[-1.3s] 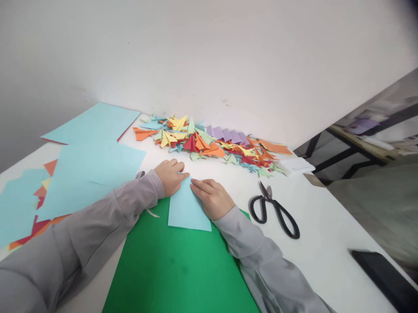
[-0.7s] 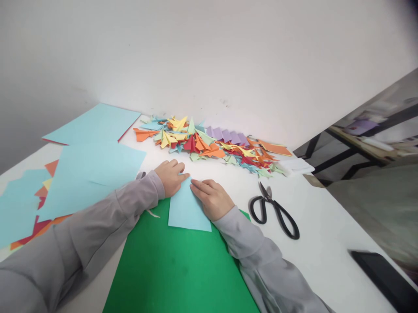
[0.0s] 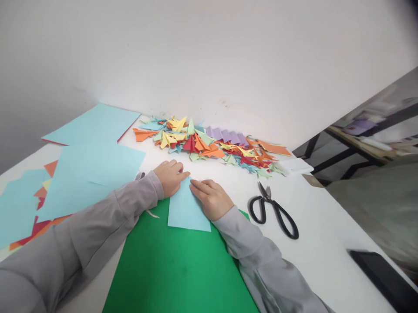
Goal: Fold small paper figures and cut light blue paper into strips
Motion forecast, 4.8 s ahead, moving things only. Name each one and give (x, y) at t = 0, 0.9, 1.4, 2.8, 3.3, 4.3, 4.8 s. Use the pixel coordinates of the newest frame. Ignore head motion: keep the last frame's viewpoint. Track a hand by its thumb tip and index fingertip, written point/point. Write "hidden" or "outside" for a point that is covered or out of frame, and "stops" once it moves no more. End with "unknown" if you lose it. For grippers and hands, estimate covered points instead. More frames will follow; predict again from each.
left hand: (179, 182)/(188, 174) (180, 182)/(187, 174) (180, 187)/(190, 183) (182, 190)/(189, 186) (184, 190)/(190, 185) (194, 198)/(191, 176) (190, 191)/(189, 170)
right hand: (197, 192)/(188, 187) (197, 192)/(188, 187) (196, 192)/(187, 187) (191, 196)/(194, 190) (200, 193)/(197, 186) (196, 196)/(200, 193) (197, 189)/(195, 181)

